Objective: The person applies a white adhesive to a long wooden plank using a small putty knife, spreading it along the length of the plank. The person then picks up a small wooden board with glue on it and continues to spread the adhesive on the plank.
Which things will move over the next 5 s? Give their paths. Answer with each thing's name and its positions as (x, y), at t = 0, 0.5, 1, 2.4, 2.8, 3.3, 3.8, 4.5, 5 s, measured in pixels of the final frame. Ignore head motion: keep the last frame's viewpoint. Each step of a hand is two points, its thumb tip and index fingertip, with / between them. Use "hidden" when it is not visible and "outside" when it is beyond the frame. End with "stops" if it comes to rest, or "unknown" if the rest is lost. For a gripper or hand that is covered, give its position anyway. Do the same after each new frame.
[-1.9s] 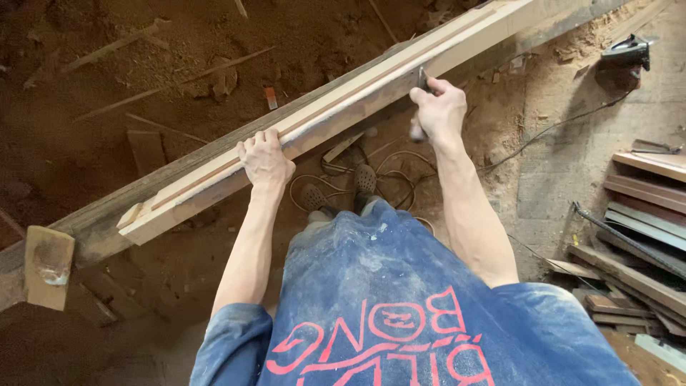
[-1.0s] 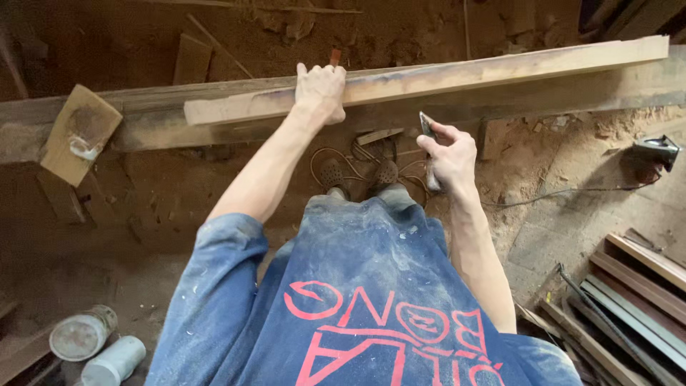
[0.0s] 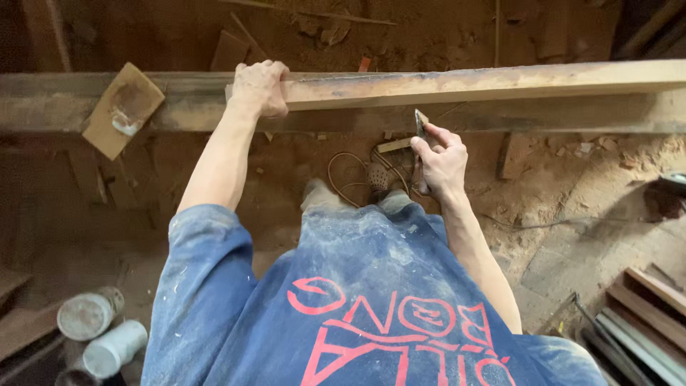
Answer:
long pale wooden plank: (456, 86) (415, 102) (409, 106) (399, 107) (392, 107) (402, 98) (403, 95) (383, 98) (408, 106)
small putty knife: (421, 139) (405, 141) (396, 134) (371, 149) (337, 153) (330, 143) (309, 134) (339, 150) (355, 129)
left hand: (273, 108)/(280, 73) (263, 120)/(272, 95) (264, 124)/(271, 102) (263, 124)/(274, 102) (265, 121)/(271, 101) (266, 123)/(270, 99) (269, 121)/(271, 97) (266, 119)/(270, 97) (268, 128)/(272, 107)
right hand: (415, 138)/(427, 123) (395, 141)/(412, 126) (389, 135)/(409, 122) (363, 147)/(381, 138) (327, 149)/(346, 137) (318, 143)/(339, 130) (295, 138)/(317, 126) (329, 148)/(350, 137) (350, 143)/(351, 113)

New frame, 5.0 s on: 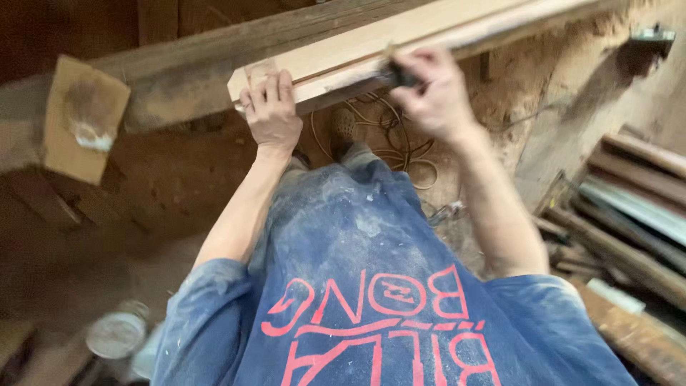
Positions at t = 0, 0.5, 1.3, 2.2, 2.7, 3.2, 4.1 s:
long pale wooden plank: (450, 30) (456, 31) (485, 12) (453, 30) (437, 36) (435, 37) (490, 14)
small putty knife: (404, 75) (338, 84) (407, 59) (479, 72) (447, 78) (421, 103) (406, 63)
right hand: (400, 94)/(396, 56) (343, 102)/(328, 91) (423, 61)/(395, 62) (475, 87)/(482, 63) (437, 85)/(457, 64) (416, 104)/(430, 87) (426, 57)/(404, 63)

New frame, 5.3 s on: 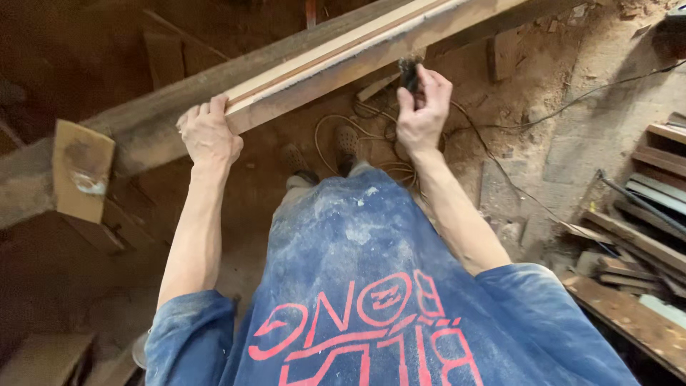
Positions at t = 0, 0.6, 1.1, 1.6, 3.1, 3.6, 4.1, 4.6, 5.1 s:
long pale wooden plank: (375, 48) (385, 26) (383, 30) (374, 34) (373, 42) (380, 44) (393, 40) (396, 47) (404, 47)
small putty knife: (411, 83) (393, 101) (409, 62) (400, 61) (391, 69) (349, 99) (391, 42) (416, 46) (456, 31)
left hand: (221, 128)/(221, 98) (217, 117)/(221, 92) (219, 116)/(219, 93) (218, 118)/(219, 94) (221, 126)/(221, 100) (221, 122)/(222, 97) (230, 138)/(230, 114) stops
right hand: (399, 88)/(416, 67) (386, 108)/(398, 90) (413, 66)/(409, 60) (393, 75)/(400, 54) (376, 85)/(389, 64) (341, 109)/(354, 83) (419, 44)/(387, 46) (439, 55)/(415, 50) (487, 40)/(456, 30)

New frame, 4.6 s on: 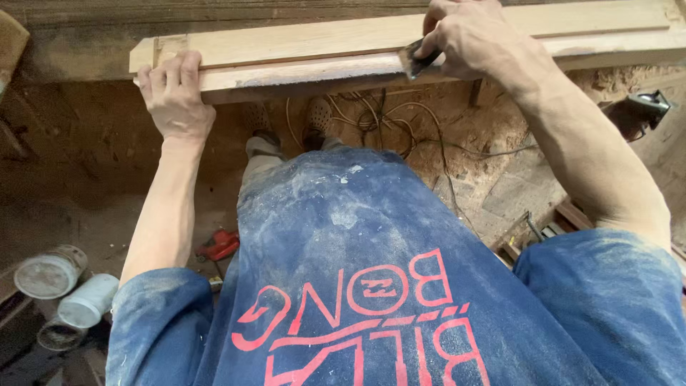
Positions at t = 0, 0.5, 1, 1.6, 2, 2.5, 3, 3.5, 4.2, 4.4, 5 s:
long pale wooden plank: (402, 45) (410, 48) (400, 51) (398, 44) (388, 44) (394, 46) (389, 38) (389, 38) (372, 48) (365, 51) (349, 51)
small putty knife: (423, 55) (466, 54) (484, 54) (427, 100) (410, 102) (403, 102) (372, 110) (351, 107) (377, 101) (338, 106) (362, 100)
right hand: (441, 73)/(421, 58) (490, 75)/(466, 53) (504, 65)/(496, 57) (417, 112)/(439, 90) (399, 114)/(417, 94) (393, 113)/(411, 95) (363, 114)/(382, 97) (337, 114)/(360, 98) (369, 109)/(388, 89) (327, 115)/(345, 90) (353, 105)/(374, 83)

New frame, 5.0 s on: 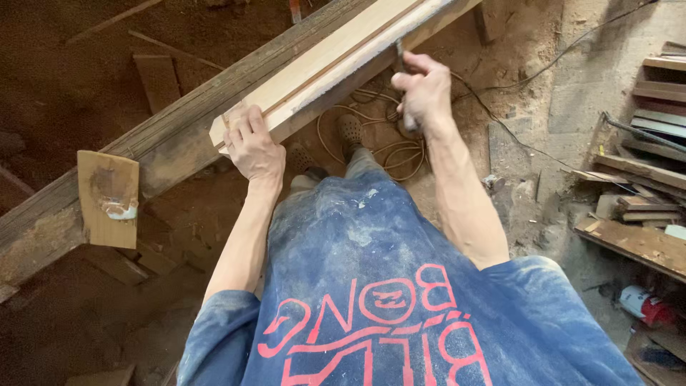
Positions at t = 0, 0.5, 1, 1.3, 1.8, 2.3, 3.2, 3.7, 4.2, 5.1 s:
long pale wooden plank: (370, 43) (366, 42) (361, 41) (357, 42) (413, 13) (403, 38) (398, 35) (408, 20) (394, 11) (386, 18)
small putty knife: (403, 73) (328, 126) (346, 109) (291, 142) (320, 155) (445, 86) (309, 95) (401, 61) (402, 60) (365, 78)
left hand: (257, 134)/(253, 108) (258, 130)/(253, 106) (256, 127)/(249, 104) (259, 129)/(249, 101) (258, 134)/(251, 113) (269, 143)/(267, 125) (267, 134)/(260, 120) (257, 141)/(253, 113) (251, 128)/(246, 103) (248, 128)/(242, 101)
right hand: (398, 80)/(406, 54) (323, 139)/(326, 114) (338, 114)/(346, 87) (285, 144)/(288, 120) (305, 161)/(305, 135) (444, 78)/(446, 63) (326, 135)/(309, 130) (403, 80)/(388, 48) (400, 68)/(406, 43) (361, 92)/(367, 68)

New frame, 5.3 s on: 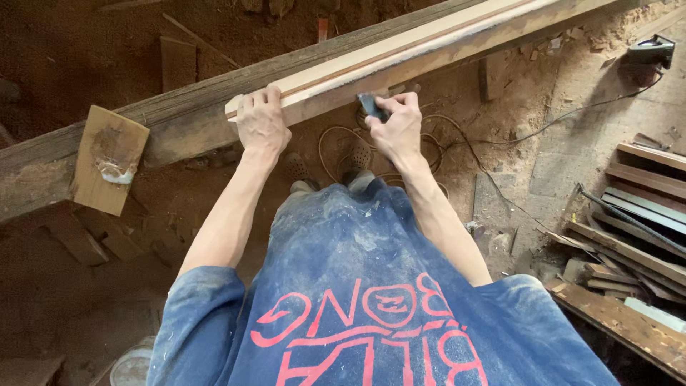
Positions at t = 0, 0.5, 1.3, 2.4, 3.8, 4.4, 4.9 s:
long pale wooden plank: (423, 47) (419, 49) (401, 52) (434, 73) (435, 126) (473, 244) (427, 313)
small putty knife: (375, 109) (375, 100) (325, 112) (399, 179) hidden (442, 227) (392, 290)
left hand: (269, 117)/(270, 89) (276, 122)/(270, 87) (279, 120)/(275, 97) (292, 161)/(291, 143) (325, 231)/(340, 227) (405, 267)/(448, 270) (441, 357)/(473, 348)
right hand: (373, 113)/(381, 96) (366, 108)/(376, 90) (321, 125)/(331, 106) (399, 161)/(397, 157) (427, 130)/(405, 112) (450, 223)/(448, 206) (406, 290)/(401, 277)

